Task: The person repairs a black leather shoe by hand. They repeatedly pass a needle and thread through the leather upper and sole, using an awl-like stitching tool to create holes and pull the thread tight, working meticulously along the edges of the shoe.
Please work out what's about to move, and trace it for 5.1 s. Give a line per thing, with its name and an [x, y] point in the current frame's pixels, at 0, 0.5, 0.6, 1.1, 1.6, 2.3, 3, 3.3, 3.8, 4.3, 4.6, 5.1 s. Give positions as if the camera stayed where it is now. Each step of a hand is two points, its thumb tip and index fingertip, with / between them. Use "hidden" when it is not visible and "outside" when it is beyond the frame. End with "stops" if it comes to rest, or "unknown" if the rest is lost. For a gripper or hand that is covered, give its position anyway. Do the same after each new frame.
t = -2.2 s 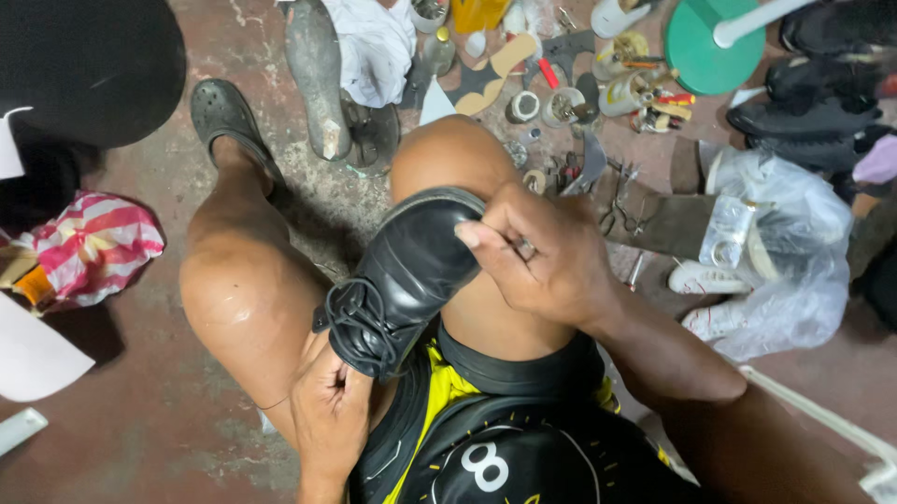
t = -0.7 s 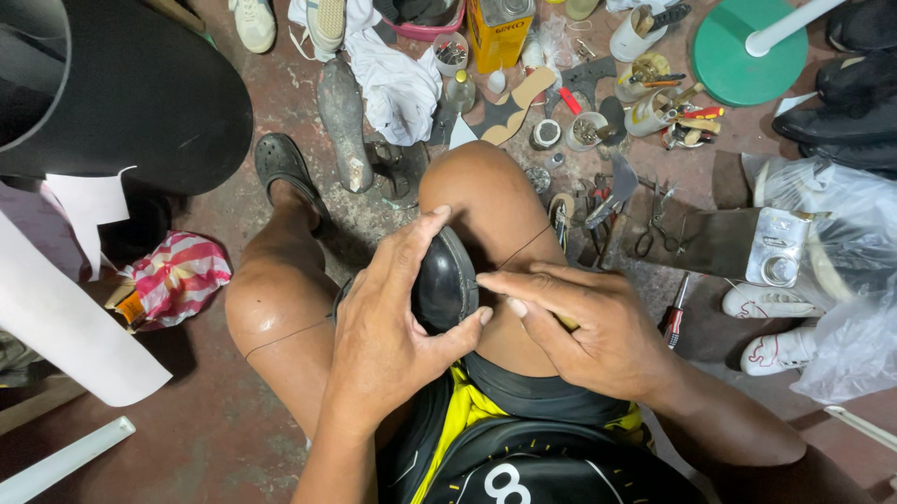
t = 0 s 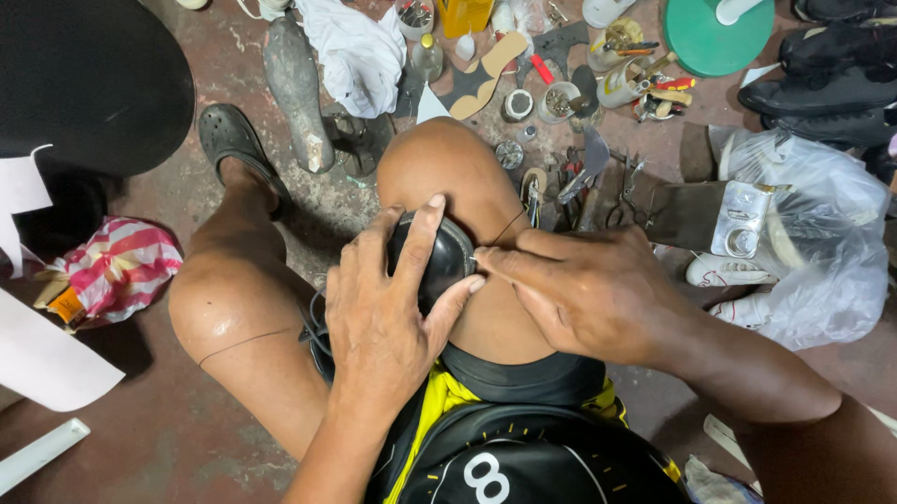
black leather lace-up shoe: [428, 273] [424, 273] [422, 274] [403, 271] [350, 321] [378, 343] [376, 334] [382, 311] [416, 296] [427, 314] [409, 325] [402, 314]
wooden-handled stitching awl: [512, 269] [534, 267] [524, 271] [506, 269] [539, 268] [539, 268] [539, 268] [539, 268] [539, 268] [543, 273] [545, 276] [548, 280]
thin black stitching thread: [249, 340] [249, 340] [249, 340] [249, 340] [249, 340] [301, 411] [248, 428] [242, 434] [273, 417] [285, 400] [258, 418] [541, 300]
left hand: [478, 285]/[433, 200] [471, 288]/[438, 205] [471, 290]/[438, 206] [468, 286]/[425, 199] [319, 402]/[264, 367] [255, 447]/[251, 437] [332, 426]/[319, 416] [312, 449]/[331, 443] [389, 372]/[384, 371] [418, 365]/[424, 336] [408, 378]/[417, 337] [390, 369]/[390, 315]
right hand: [521, 288]/[490, 258] [525, 271]/[496, 258] [523, 274]/[493, 259] [482, 272]/[487, 247] [396, 420]/[379, 380] [396, 362]/[379, 350] [390, 360]/[372, 342] [373, 376]/[359, 355] [374, 390]/[342, 382] [499, 279]/[513, 251] [477, 275]/[484, 254] [552, 284]/[528, 272]

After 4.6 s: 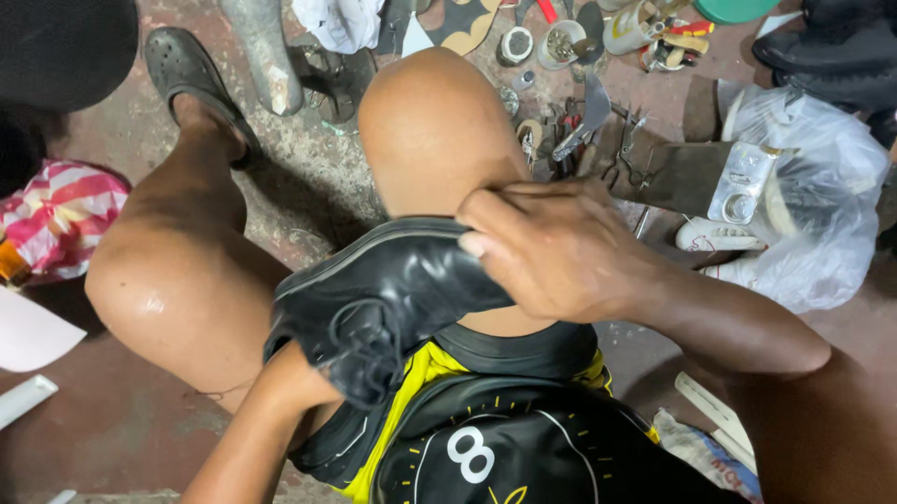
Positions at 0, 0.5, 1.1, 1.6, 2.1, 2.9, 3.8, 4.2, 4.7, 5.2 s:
black leather lace-up shoe: [390, 297] [383, 283] [378, 278] [376, 275] [372, 275] [377, 272] [382, 277] [383, 271] [369, 264] [395, 279]
wooden-handled stitching awl: [544, 250] [546, 254] [524, 258] [514, 257] [534, 248] [564, 234] [614, 246] [597, 264] [593, 246] [623, 244]
thin black stitching thread: [224, 391] [532, 273] [516, 259] [509, 259] [508, 255] [521, 247] [562, 252] [522, 255] [526, 267] [629, 257]
left hand: [388, 351]/[399, 308] [369, 342]/[370, 285] [386, 321]/[388, 245] [380, 326]/[380, 254] [368, 325]/[365, 271] [376, 329]/[375, 281] [548, 276]/[542, 257] [516, 274]/[506, 266] [488, 293]/[485, 247] [574, 298]/[611, 249]
right hand: [468, 247]/[476, 222] [550, 259]/[524, 245] [542, 268]/[537, 257] [539, 275]/[536, 260] [523, 280]/[524, 246] [526, 272]/[594, 224] [567, 264]/[626, 245] [542, 329]/[557, 254] [560, 267]/[566, 265] [626, 237]/[626, 236]

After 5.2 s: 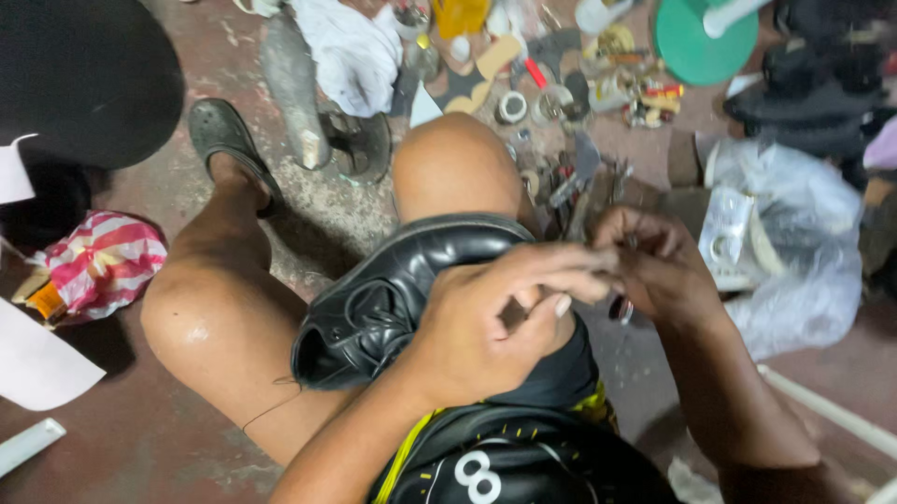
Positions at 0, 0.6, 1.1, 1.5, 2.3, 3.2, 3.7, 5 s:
black leather lace-up shoe: [390, 297] [368, 304] [383, 293] [412, 260] [418, 240] [427, 248] [387, 295] [412, 257]
wooden-handled stitching awl: [599, 261] [634, 257] [573, 269] [540, 256] [532, 270] [560, 284] hidden [554, 215]
thin black stitching thread: [605, 273] [525, 281] [554, 301] [536, 299] hidden [520, 280] hidden [273, 417]
left hand: [549, 309]/[577, 262] [472, 270]/[496, 237] [520, 287]/[536, 261] [517, 287]/[522, 271] [461, 305]/[468, 253] [534, 313]/[542, 213] [542, 317]/[544, 216] [174, 474]/[217, 462]
right hand: [604, 256]/[604, 255] [584, 256]/[579, 243] [563, 295]/[556, 300] [540, 282]/[531, 285] [498, 281]/[509, 276] [534, 287]/[539, 275] [807, 127]/[829, 137] [502, 240]/[520, 180]

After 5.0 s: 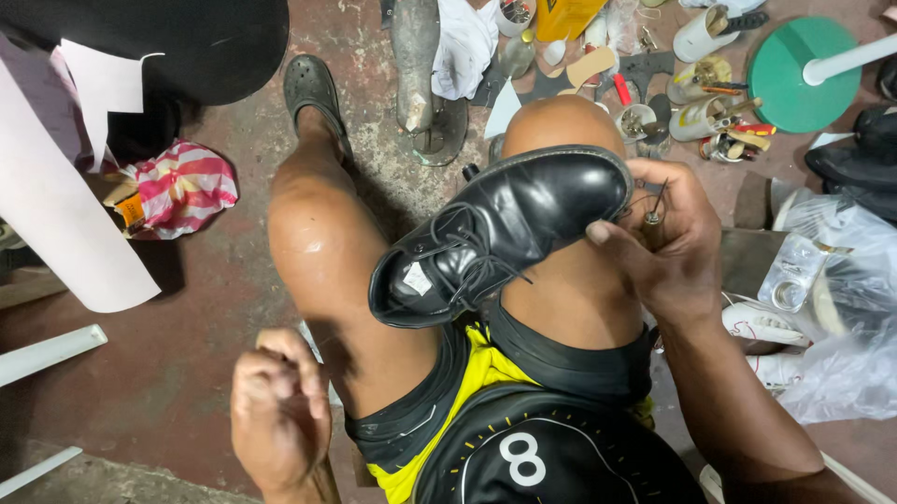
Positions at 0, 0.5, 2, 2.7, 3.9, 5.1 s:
black leather lace-up shoe: [498, 231] [489, 239] [485, 236] [475, 236] [458, 251] [514, 226]
wooden-handled stitching awl: [655, 213] [651, 213] [623, 213] [621, 217] [603, 207] [633, 261]
thin black stitching thread: [336, 357] [346, 327] [409, 276] [427, 269] [396, 295] [655, 199]
left hand: [245, 387]/[282, 386] [351, 343]/[323, 346] [418, 298]/[404, 298] [408, 281]/[391, 303] [397, 324]/[376, 340] [542, 271]/[536, 146]
right hand: [594, 229]/[625, 173] [578, 232]/[616, 175] [565, 238]/[599, 172] [541, 266]/[583, 164] [519, 234]/[558, 166] [601, 259]/[583, 227]

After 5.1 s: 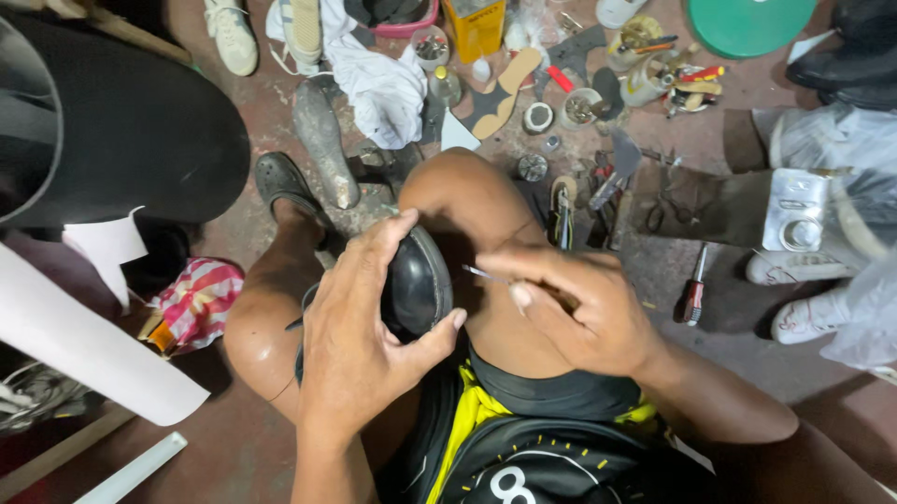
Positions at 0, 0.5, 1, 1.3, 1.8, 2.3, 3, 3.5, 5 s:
black leather lace-up shoe: [413, 287] [412, 295] [434, 287] [443, 281] [442, 285] [430, 279] [372, 317] [405, 293] [469, 287]
wooden-handled stitching awl: [540, 290] [528, 316] [533, 303] [519, 273] [568, 274] [537, 277] [514, 264] stops
thin black stitching thread: [521, 231] [521, 231] [521, 231] [521, 231] [521, 231] [521, 231] [301, 381] hidden hidden
left hand: [457, 318]/[406, 213] [462, 327]/[407, 223] [478, 310]/[427, 218] [489, 291]/[457, 215] [490, 298]/[462, 222] [486, 293]/[459, 220] [343, 404]/[287, 355] [335, 403]/[331, 407] [460, 340]/[449, 334]
right hand: [523, 287]/[497, 262] [500, 310]/[470, 284] [528, 311]/[492, 272] [556, 304]/[515, 260] [549, 278]/[515, 267] [520, 281]/[512, 269] [428, 379]/[419, 343] [375, 348]/[374, 327] [402, 379]/[392, 361]

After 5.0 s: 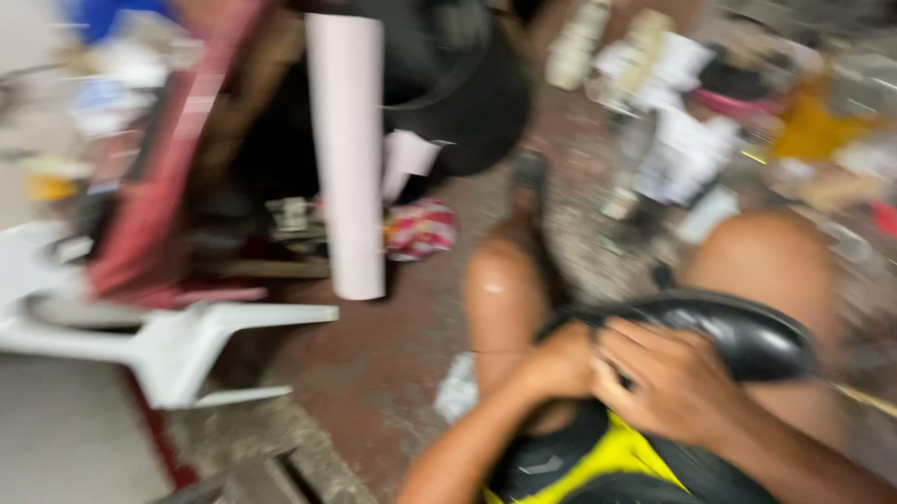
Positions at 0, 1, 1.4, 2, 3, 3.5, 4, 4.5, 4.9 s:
black leather lace-up shoe: [687, 339] [645, 346] [641, 342] [631, 339] [616, 342] [641, 341] [638, 338] [635, 329] [649, 337]
wooden-handled stitching awl: [862, 399] [843, 415] [831, 404] [810, 396] [872, 400] outside outside [881, 428] outside
thin black stitching thread: hidden [825, 393] [838, 383] [813, 379] [806, 390] [833, 405] [882, 388] [833, 403] outside
left hand: [613, 379]/[606, 367] [622, 381]/[654, 383] [623, 379]/[658, 375] [604, 369]/[629, 355] [584, 358]/[583, 356] [552, 344]/[558, 328] [829, 425]/[842, 410] [802, 411]/[816, 378] [856, 463]/outside
right hand: [602, 369]/[607, 348] [848, 438]/[869, 442] [836, 437]/[833, 413] [810, 425]/[809, 397] [784, 412]/outside [869, 448]/outside [822, 459]/outside [801, 418]/[824, 417] outside

